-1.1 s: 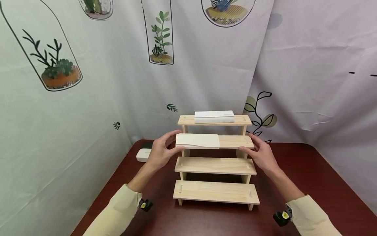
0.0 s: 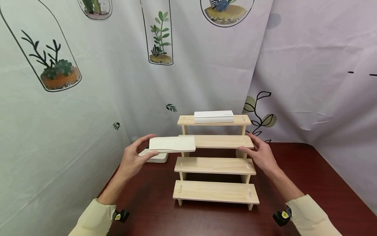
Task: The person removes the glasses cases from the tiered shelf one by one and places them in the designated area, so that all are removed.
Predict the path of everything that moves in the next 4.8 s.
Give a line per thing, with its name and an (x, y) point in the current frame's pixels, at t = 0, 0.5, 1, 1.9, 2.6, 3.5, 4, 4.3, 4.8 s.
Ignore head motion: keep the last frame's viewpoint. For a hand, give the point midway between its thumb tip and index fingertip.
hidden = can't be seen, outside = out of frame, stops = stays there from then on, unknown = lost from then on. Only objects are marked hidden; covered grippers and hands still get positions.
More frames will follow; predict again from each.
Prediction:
cream glasses case with wavy flap: (172, 144) (159, 147) (151, 149) (148, 162) (149, 167) stops
left hand: (152, 145) (139, 149) (131, 152) (129, 163) (131, 167) stops

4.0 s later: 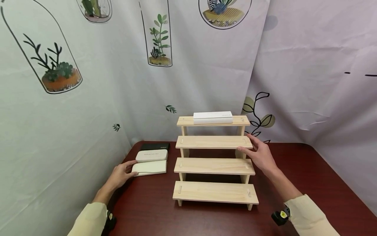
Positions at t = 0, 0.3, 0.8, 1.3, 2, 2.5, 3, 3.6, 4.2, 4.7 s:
left hand: (133, 169) (132, 169) (131, 168) (131, 167) (130, 167) (124, 156) (139, 135) (168, 121) (187, 117) (191, 117)
right hand: (243, 141) (243, 141) (243, 141) (243, 141) (243, 141) (243, 141) (244, 140) (244, 130) (243, 123) (240, 120)

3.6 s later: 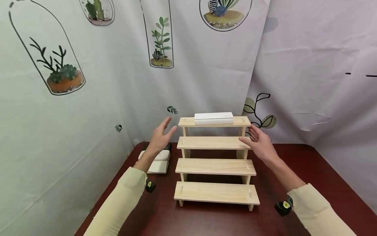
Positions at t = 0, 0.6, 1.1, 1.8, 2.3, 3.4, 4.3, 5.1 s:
white angular glasses case: (214, 118) (214, 118) (214, 118) (214, 118) (214, 119) (212, 119) (200, 122) (193, 125)
left hand: (170, 122) (188, 118) (192, 117) (199, 118) (199, 118) (195, 118) (183, 122) (175, 125)
right hand: (245, 131) (244, 124) (241, 121) stops

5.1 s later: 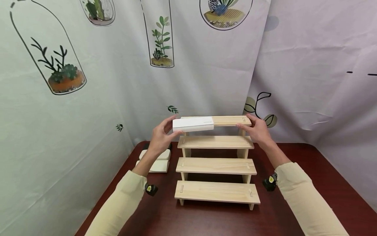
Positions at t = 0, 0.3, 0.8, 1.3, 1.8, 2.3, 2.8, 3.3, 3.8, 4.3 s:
white angular glasses case: (193, 124) (189, 126) (178, 129) (166, 136) (158, 145) (151, 154) (150, 166) (149, 173) (149, 176) (148, 177)
left hand: (176, 125) (171, 127) (159, 131) (147, 138) (139, 148) (132, 158) (132, 169) (132, 175) (132, 176) (132, 178)
right hand: (242, 119) (241, 119) (242, 119) (245, 121) (246, 134) (249, 146) (248, 157) (246, 161) (247, 163) (248, 165)

